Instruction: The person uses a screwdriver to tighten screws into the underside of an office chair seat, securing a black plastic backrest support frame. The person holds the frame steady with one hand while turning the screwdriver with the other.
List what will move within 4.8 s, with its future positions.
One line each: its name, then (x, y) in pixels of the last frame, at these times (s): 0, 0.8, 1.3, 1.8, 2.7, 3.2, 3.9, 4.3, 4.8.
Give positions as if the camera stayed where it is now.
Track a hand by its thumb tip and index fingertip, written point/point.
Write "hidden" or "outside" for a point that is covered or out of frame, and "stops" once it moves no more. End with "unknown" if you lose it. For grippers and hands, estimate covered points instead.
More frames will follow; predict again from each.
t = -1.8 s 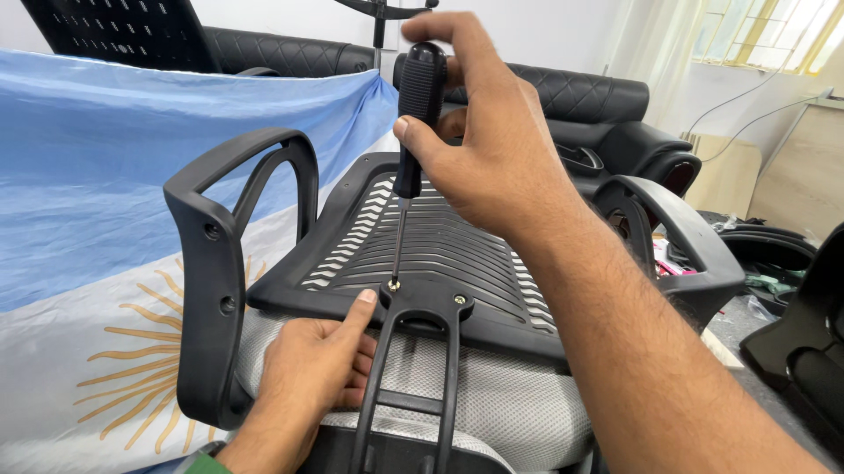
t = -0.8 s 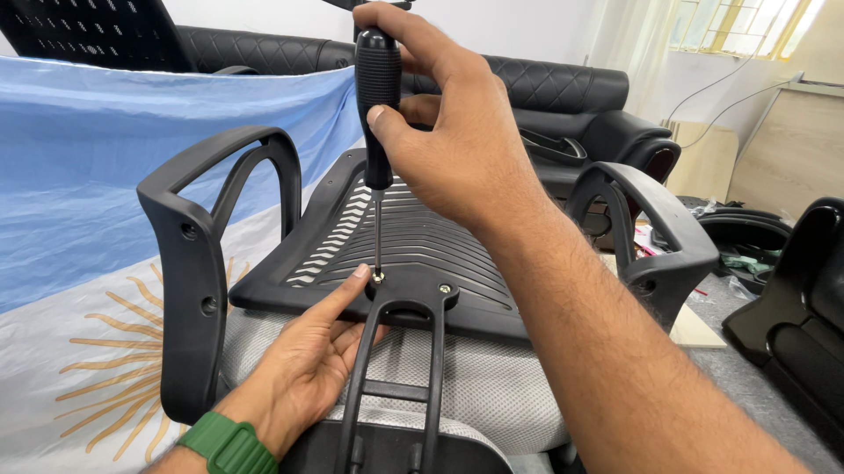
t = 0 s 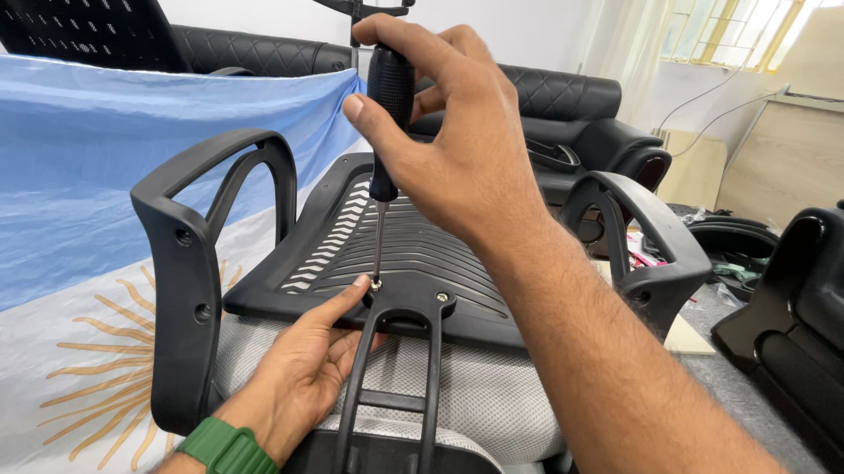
right hand: (355, 112)/(364, 32) (349, 107)/(364, 59) (375, 102)/(394, 60) (357, 58)/(382, 4) (355, 75)/(354, 29) (384, 104)/(385, 5) (355, 122)/(379, 50) (368, 117)/(375, 33) (352, 124)/(355, 56)

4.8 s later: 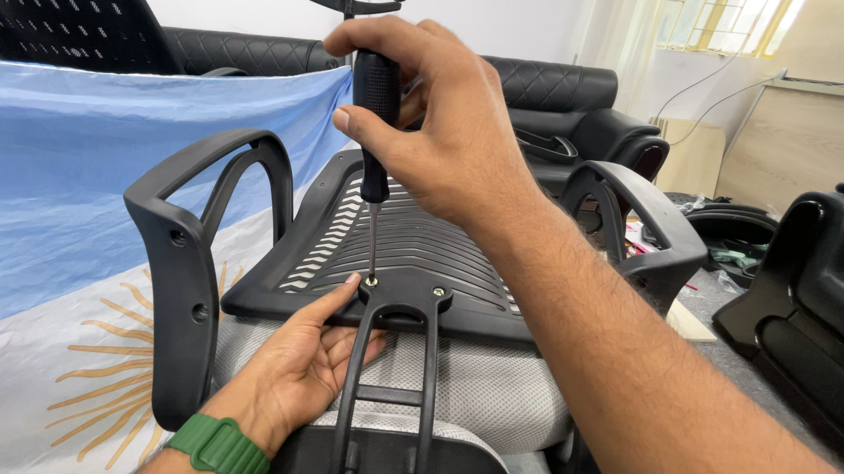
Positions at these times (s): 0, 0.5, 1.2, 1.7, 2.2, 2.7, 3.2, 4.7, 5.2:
black-handled screwdriver: (374, 165) (371, 165) (382, 142) (377, 153) (367, 153) (394, 157) (389, 154) (379, 156) (376, 155)
left hand: (353, 280)/(372, 304) (356, 282)/(371, 301) (353, 278)/(376, 294) (358, 287)/(380, 308) (358, 285)/(380, 306) (345, 278)/(378, 298) (357, 279)/(378, 289) stops
right hand: (334, 115)/(333, 45) (327, 135)/(341, 73) (340, 72)/(378, 54) (355, 107)/(376, 56) (339, 92)/(346, 48) (364, 77)/(406, 51) (386, 75)/(380, 61) (353, 67)/(361, 27) (318, 84)/(367, 61)

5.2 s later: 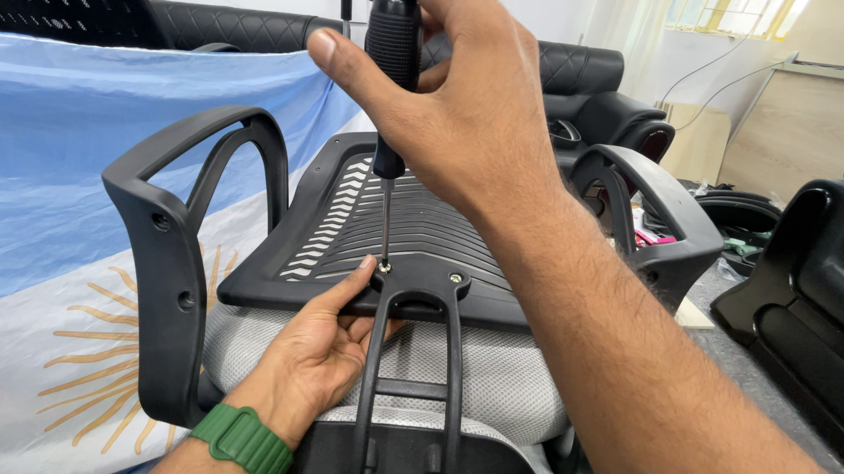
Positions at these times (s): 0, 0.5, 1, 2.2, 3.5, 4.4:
black-handled screwdriver: (389, 137) (412, 136) (407, 139) (404, 138) (400, 146) (391, 146)
left hand: (368, 263)/(382, 275) (370, 263)/(382, 276) (369, 263)/(381, 276) (363, 273)/(382, 284) (396, 270)/(387, 253) (395, 252)/(391, 225)
right hand: (329, 55)/(382, 32) (376, 43)/outside (379, 52)/outside (356, 40)/(379, 3) (386, 71)/(412, 9) (406, 40)/outside

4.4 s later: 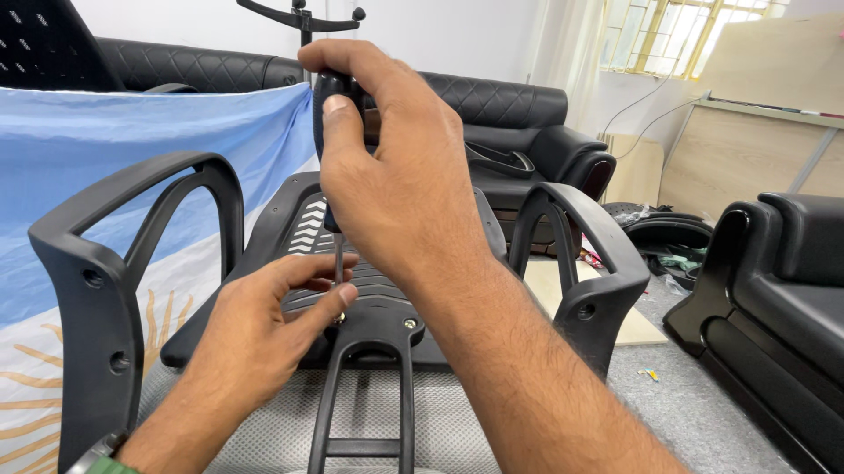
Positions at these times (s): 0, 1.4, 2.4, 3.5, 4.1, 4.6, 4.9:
black-handled screwdriver: (334, 195) (344, 190) (360, 193) (334, 188) (331, 189) (323, 185) (359, 191)
left hand: (347, 297)/(343, 268) (347, 302)/(332, 283) (338, 350)/(346, 326) (339, 308)/(352, 291) (339, 311)/(350, 298) (338, 299)/(352, 285) (351, 302)/(351, 294)
right hand: (335, 102)/(310, 61) (324, 245)/(341, 230) (335, 243)/(340, 216) (320, 242)/(328, 254) (301, 216)/(345, 216) (320, 204)/(311, 196) (321, 201)/(357, 182)

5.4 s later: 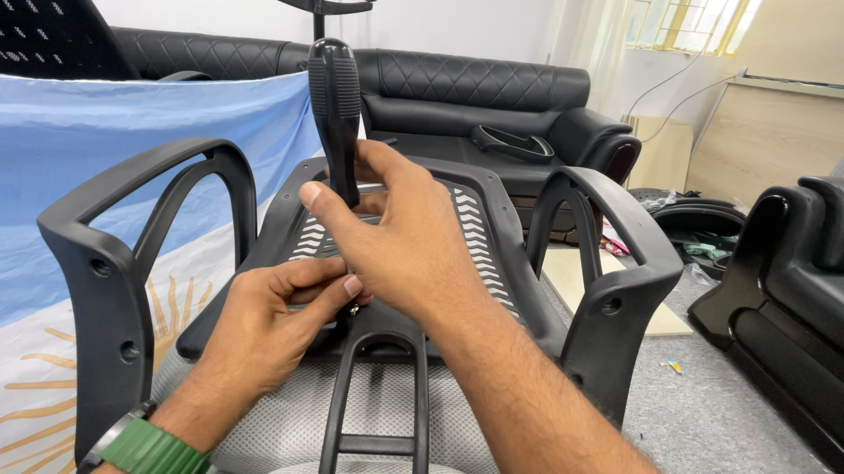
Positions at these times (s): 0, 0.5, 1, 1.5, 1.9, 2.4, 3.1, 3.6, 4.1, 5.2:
right hand: (306, 186)/(335, 144) (342, 192)/(344, 150) (330, 189)/(348, 155) (328, 199)/(356, 180) (357, 182)/(345, 165) (333, 187)/(359, 176) (348, 194)/(357, 171) (328, 213)/(360, 210) (338, 204)/(342, 183) (336, 204)/(354, 200)

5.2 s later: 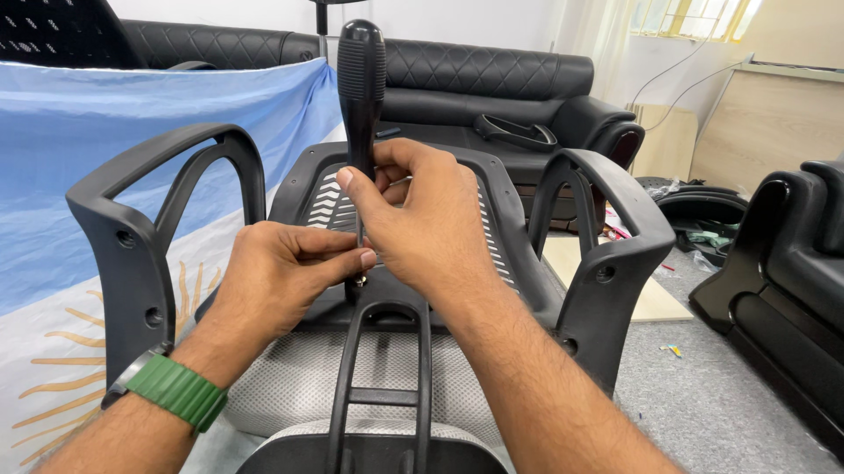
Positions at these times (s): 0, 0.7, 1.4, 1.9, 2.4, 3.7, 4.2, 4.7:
black-handled screwdriver: (360, 150) (348, 148) (349, 149) (347, 155) (330, 158) (317, 160) (319, 157) (347, 148)
left hand: (370, 258)/(363, 249) (367, 258)/(365, 248) (353, 261)/(358, 248) (358, 264)/(358, 250) (347, 274)/(342, 260) (360, 283)/(360, 266) (353, 285)/(354, 261) (343, 256)/(353, 243)
right hand: (345, 173)/(362, 171) (328, 177)/(353, 156) (329, 169)/(356, 160) (352, 174)/(360, 134) (319, 168)/(339, 118) (311, 169)/(317, 117) (308, 169)/(322, 117) (334, 155)/(352, 116)

